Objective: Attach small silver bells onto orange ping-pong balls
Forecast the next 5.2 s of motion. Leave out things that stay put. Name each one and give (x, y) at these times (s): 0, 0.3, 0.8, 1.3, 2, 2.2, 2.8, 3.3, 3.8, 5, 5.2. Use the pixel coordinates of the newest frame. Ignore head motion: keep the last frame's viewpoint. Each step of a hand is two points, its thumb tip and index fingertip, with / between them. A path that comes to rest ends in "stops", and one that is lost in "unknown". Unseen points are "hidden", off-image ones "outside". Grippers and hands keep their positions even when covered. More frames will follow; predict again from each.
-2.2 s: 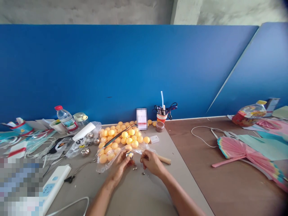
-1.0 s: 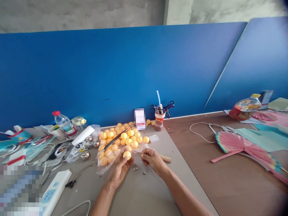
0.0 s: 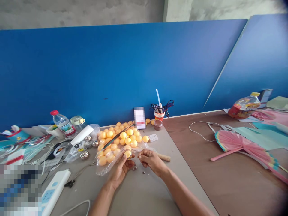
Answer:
orange ping-pong ball with silver bells: (128, 155) (129, 156) (131, 157) (132, 158) (130, 156) (130, 156) (129, 157) (130, 158) (131, 159) (132, 162) (133, 161)
left hand: (128, 155)/(130, 153) (128, 155)/(131, 154) (131, 158)/(133, 154) (133, 159)/(133, 154) (130, 156)/(133, 155) (129, 155)/(132, 155) (126, 153)/(132, 157) (134, 159)/(131, 152) (134, 161)/(131, 153) (134, 164)/(134, 157) (133, 164)/(134, 157)
right hand: (138, 158)/(139, 159) (137, 164)/(132, 165) (137, 163)/(136, 168) (136, 161)/(139, 166) (136, 161)/(133, 163) (136, 160)/(133, 162) (137, 159)/(138, 158) (138, 158)/(139, 157) (137, 161)/(137, 160) (137, 164)/(137, 164) (137, 164)/(137, 164)

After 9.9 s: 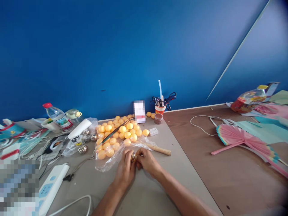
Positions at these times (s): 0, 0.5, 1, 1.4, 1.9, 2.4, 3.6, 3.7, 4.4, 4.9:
small silver bell: hidden hidden hidden (145, 165) (143, 154) (138, 153) (136, 155) (136, 155) (135, 156) hidden
left hand: (132, 159)/(134, 151) (130, 155)/(130, 146) (130, 155)/(130, 147) (130, 155)/(131, 147) (131, 156)/(131, 148) (132, 157)/(133, 149) (133, 158)/(135, 150) stops
right hand: (137, 158)/(137, 157) (143, 163)/(140, 161) (146, 167)/(143, 169) (148, 166)/(144, 166) (146, 156)/(145, 155) (139, 156)/(141, 155) (136, 158)/(138, 158) stops

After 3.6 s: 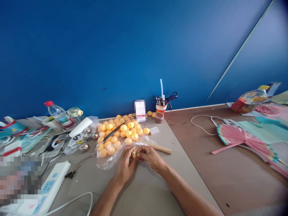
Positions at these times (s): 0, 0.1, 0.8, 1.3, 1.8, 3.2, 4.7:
small silver bell: hidden hidden hidden hidden (138, 160) (138, 153) (138, 156)
right hand: (137, 156)/(138, 156) (137, 156)/(139, 156) (137, 157)/(138, 157) (137, 156)/(139, 156) (140, 163)/(139, 162) (140, 155)/(139, 154) (140, 158)/(139, 158)

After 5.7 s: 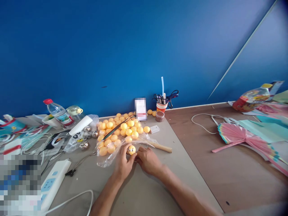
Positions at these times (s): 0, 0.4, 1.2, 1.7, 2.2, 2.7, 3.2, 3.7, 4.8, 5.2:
orange ping-pong ball with silver bells: (131, 150) (131, 150) (138, 156) (138, 156) (138, 156) (134, 154) (134, 152) (128, 146) (131, 149) (133, 150)
left hand: (132, 152)/(132, 145) (134, 152)/(132, 145) (139, 159)/(142, 151) (139, 159)/(142, 151) (138, 159)/(137, 149) (135, 156)/(134, 148) (134, 155)/(134, 146) (124, 144)/(129, 148) (136, 151)/(132, 144) (136, 153)/(133, 145)
right hand: (137, 159)/(138, 161) (144, 151)/(140, 153) (145, 151)/(141, 152) (140, 148)/(141, 151) (143, 152)/(143, 152) (142, 151)/(140, 149) (140, 151)/(141, 150) (141, 149)/(142, 149) (140, 150)/(141, 150) (139, 151)/(140, 150)

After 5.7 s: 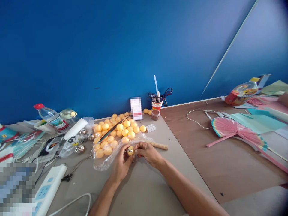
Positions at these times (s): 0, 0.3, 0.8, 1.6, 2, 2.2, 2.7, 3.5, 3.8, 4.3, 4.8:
small silver bell: (133, 161) (133, 161) (133, 161) (133, 161) (133, 161) (133, 160) (134, 155) (135, 149) (135, 149) (135, 151) (136, 152)
right hand: (134, 152)/(136, 152) (134, 153)/(136, 154) (135, 154)/(136, 155) (134, 154)/(136, 154) (138, 150)/(137, 149) (135, 157)/(134, 158) (139, 156)/(136, 158) (135, 148)/(136, 149) (135, 150)/(137, 150) (134, 152)/(137, 154) (135, 153)/(138, 154)

